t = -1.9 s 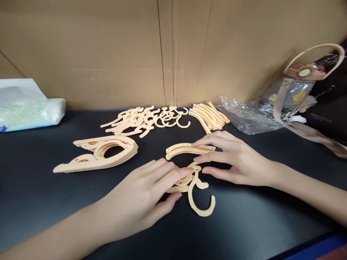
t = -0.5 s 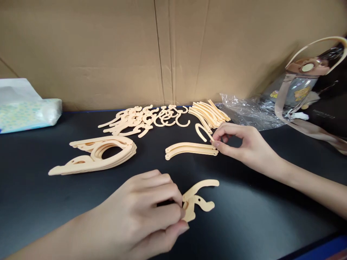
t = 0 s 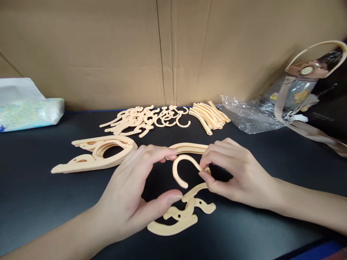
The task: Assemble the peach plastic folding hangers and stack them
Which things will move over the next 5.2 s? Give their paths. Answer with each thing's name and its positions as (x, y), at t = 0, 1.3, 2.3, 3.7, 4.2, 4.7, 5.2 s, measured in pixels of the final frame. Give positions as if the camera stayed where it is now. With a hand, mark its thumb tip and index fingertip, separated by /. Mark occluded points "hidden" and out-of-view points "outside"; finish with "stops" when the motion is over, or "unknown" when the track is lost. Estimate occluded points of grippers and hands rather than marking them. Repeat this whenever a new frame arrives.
peach plastic hanger hook: (186, 157) (171, 183) (175, 177) (179, 186) (181, 190) (181, 188) (182, 192)
peach curved hanger arm: (190, 150) (193, 158) (204, 177) (199, 185) stops
left hand: (175, 184)/(177, 156) (175, 194)/(178, 181) (176, 184)/(176, 183) (181, 196)/(182, 190) (184, 200)/(184, 195) (184, 197)/(187, 191) (185, 201)/(188, 197)
right hand: (204, 169)/(205, 174) (201, 165)/(194, 158) (204, 183)/(210, 182) (200, 201)/(197, 192) (199, 205)/(197, 197) (200, 199)/(200, 191) (201, 199)/(199, 192)

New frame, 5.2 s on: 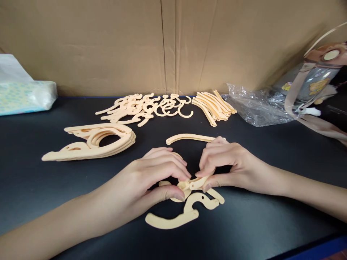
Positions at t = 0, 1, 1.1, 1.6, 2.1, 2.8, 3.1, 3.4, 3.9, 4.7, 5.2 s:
peach plastic hanger hook: (183, 185) (184, 187) (184, 187) (185, 187) (184, 192) (181, 182) (179, 173) (178, 180) (178, 184) (207, 148) (188, 139)
peach curved hanger arm: (202, 181) (203, 185) (204, 185) (203, 186) (202, 186) (206, 182) (205, 181) (204, 185) (202, 189) (208, 176) (212, 177)
left hand: (185, 194)/(190, 190) (186, 197)/(190, 191) (186, 196)/(190, 190) (188, 200)/(192, 192) (188, 203)/(192, 197) (187, 194)/(185, 184) (189, 192)/(186, 173) (188, 193)/(182, 184) (187, 192)/(182, 189) (182, 173)/(181, 156) (182, 173)/(180, 173)
right hand: (203, 193)/(201, 185) (205, 200)/(201, 190) (204, 200)/(202, 191) (203, 196)/(202, 191) (204, 198)/(200, 193) (202, 193)/(202, 188) (203, 189)/(200, 182) (204, 192)/(202, 187) (202, 200)/(201, 198) (204, 184)/(207, 182) (203, 184)/(204, 177)

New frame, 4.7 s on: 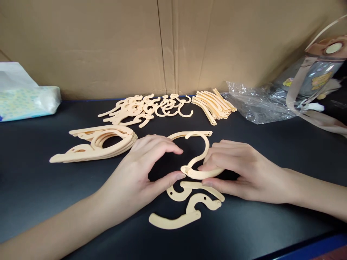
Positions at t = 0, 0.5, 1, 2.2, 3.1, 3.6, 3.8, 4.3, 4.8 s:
peach plastic hanger hook: (207, 147) (187, 139) (200, 137) (202, 130) (197, 128) (193, 126) (194, 126) (206, 124) (200, 130)
peach curved hanger arm: (208, 174) (212, 175) (222, 151) (222, 152) (221, 152) (219, 160) (218, 164) (213, 164) (224, 172)
peach curved hanger arm: (186, 134) (186, 134) (189, 133) (187, 152) (180, 172) (175, 185) (176, 183) (168, 173) (174, 173)
left hand: (182, 172)/(181, 155) (182, 172)/(181, 172) (172, 160)/(178, 154) (179, 180)/(194, 180) unknown
right hand: (204, 182)/(207, 180) (203, 182)/(204, 175) (214, 155)/(195, 144) (209, 150)/(196, 145) (207, 152)/(195, 149) (206, 162)/(189, 158) (204, 167)/(193, 159) (206, 171)/(199, 154) (191, 164)/(197, 161)

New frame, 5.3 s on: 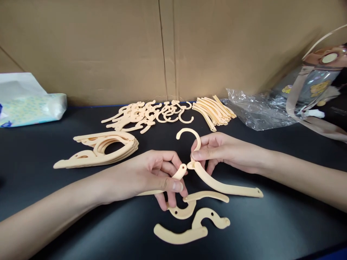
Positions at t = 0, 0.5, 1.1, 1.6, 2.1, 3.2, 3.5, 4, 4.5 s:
peach plastic hanger hook: (196, 136) (197, 138) (200, 136) (198, 142) (200, 137) (198, 144) (197, 145) (199, 149) (201, 143)
peach curved hanger arm: (223, 188) (225, 192) (223, 193) (223, 204) (223, 196) (227, 202) (227, 204) (233, 213) (233, 210)
peach curved hanger arm: (162, 188) (162, 189) (158, 187) (159, 187) (159, 189) (164, 193) (164, 195) (173, 200) (173, 196)
left hand: (189, 186)/(182, 182) (191, 171)/(197, 184) (190, 169)/(192, 185) (188, 170)/(188, 192) (187, 172)/(191, 195) (190, 184)/(185, 203) (189, 186)/(185, 205) (197, 193)/(196, 212) (201, 182)/(195, 199)
right hand: (191, 161)/(193, 160) (191, 162)/(192, 156) (191, 162)/(201, 148) (189, 171)/(200, 151) (193, 164)/(202, 148) (189, 171)/(201, 153) (188, 170)/(200, 154) (190, 175)/(200, 158) (188, 178)/(201, 155)

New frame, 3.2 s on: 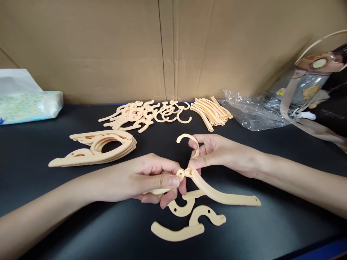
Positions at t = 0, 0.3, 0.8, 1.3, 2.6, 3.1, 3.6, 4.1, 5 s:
peach plastic hanger hook: (195, 142) (194, 143) (196, 147) (198, 141) (202, 129) stops
peach curved hanger arm: (222, 199) (222, 200) (228, 209) (229, 206) (212, 147) (215, 144) stops
peach curved hanger arm: (161, 191) (161, 192) (171, 198) (170, 194) (189, 164) stops
peach notched hanger end piece: (191, 196) (191, 196) (191, 196) (191, 196) (191, 196) (198, 187) (202, 184) (191, 193) (193, 187)
left hand: (187, 181)/(182, 201) (186, 184)/(183, 203) (194, 190)/(192, 209) (198, 179)/(192, 196) (180, 173)/(184, 169) (181, 194)/(192, 195) (183, 187)/(198, 182) (194, 245)/(206, 255) (192, 192)/(206, 188)
right hand: (186, 168)/(199, 152) (186, 168)/(197, 152) (187, 173)/(197, 157) (185, 175)/(198, 153) (212, 147)/(204, 128) (213, 182)/(217, 187) (213, 180)/(218, 184) (200, 184)/(188, 185) (187, 198)/(196, 203)

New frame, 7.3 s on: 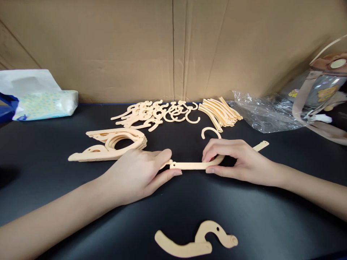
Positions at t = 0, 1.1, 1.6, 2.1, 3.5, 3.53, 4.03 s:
peach plastic hanger hook: (215, 131) (215, 131) (215, 134) (215, 136) (205, 165) (205, 165) (186, 155)
peach curved hanger arm: (258, 147) (255, 145) (255, 144) (254, 145) (224, 191) (226, 189) (199, 182)
peach curved hanger arm: (194, 166) (194, 167) (196, 171) (197, 175) (188, 187) (189, 188) (171, 181)
peach notched hanger end piece: (165, 165) (167, 170) (156, 162) (144, 153) (181, 152) (182, 152) (169, 141)
peach notched hanger end piece: (199, 246) (199, 246) (199, 246) (199, 246) (199, 246) (199, 246) (223, 191)
left hand: (178, 169)/(161, 172) (176, 170)/(164, 175) (176, 176)/(180, 163) (170, 177)/(183, 180) (179, 168)/(188, 160) (180, 171)/(190, 163) (175, 162)/(172, 160)
right hand: (207, 170)/(207, 168) (207, 173)/(205, 170) (208, 175)/(210, 173) (208, 182)/(208, 175) (209, 191)/(209, 178) (209, 202)/(213, 184) (241, 182)/(243, 203)

